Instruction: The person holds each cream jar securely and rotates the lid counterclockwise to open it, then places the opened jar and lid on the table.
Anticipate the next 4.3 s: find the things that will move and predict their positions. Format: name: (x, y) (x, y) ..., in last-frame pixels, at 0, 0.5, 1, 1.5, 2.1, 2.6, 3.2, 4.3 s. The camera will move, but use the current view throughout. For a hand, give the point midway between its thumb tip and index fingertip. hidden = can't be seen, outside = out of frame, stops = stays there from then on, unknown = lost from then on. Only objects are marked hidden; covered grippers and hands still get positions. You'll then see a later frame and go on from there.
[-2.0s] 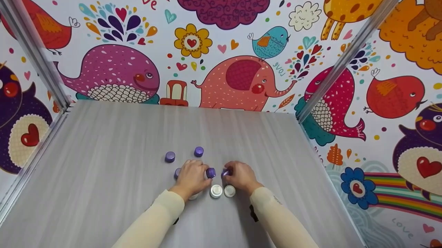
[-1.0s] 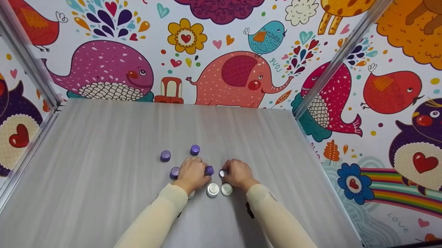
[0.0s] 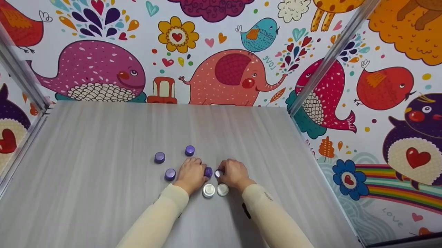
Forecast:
left hand: (205, 176) (204, 176) (205, 177) (204, 177) (191, 167) (186, 157) stops

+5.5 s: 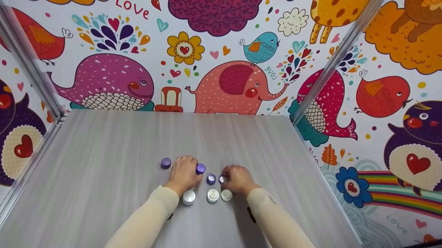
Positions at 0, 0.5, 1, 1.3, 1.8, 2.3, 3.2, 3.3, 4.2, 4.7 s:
purple jar lid with white liner: (201, 167) (203, 168) (207, 168) stops
left hand: (198, 173) (200, 173) (202, 176) (204, 176) stops
right hand: (224, 182) (215, 172) (207, 173) (208, 176) (210, 175) (210, 173) stops

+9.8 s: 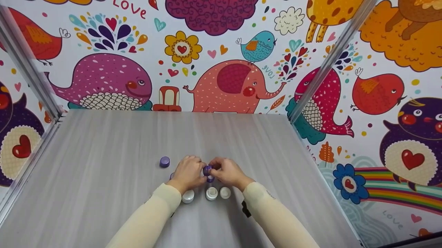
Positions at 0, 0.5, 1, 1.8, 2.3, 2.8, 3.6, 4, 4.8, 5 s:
purple jar lid with white liner: (208, 169) (208, 169) (208, 168) (214, 166) (218, 166) stops
right hand: (209, 172) (210, 173) (210, 172) (214, 167) (218, 168) stops

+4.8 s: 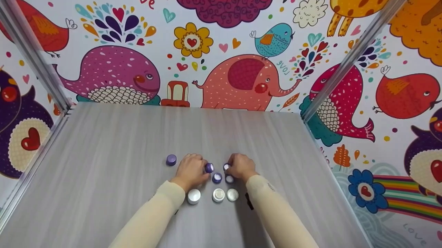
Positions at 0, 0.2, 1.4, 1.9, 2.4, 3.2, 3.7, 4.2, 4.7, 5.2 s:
left hand: (206, 172) (208, 171) (211, 170) (212, 170) (211, 170) (205, 173) (198, 182) (190, 199) (190, 201) (192, 202)

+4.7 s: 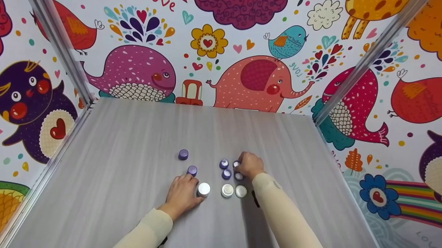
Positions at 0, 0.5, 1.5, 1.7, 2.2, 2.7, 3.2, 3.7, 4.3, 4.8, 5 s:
right hand: (238, 169) (238, 169) (238, 168) (238, 169) (237, 167) (219, 172) (204, 187) (205, 187) stops

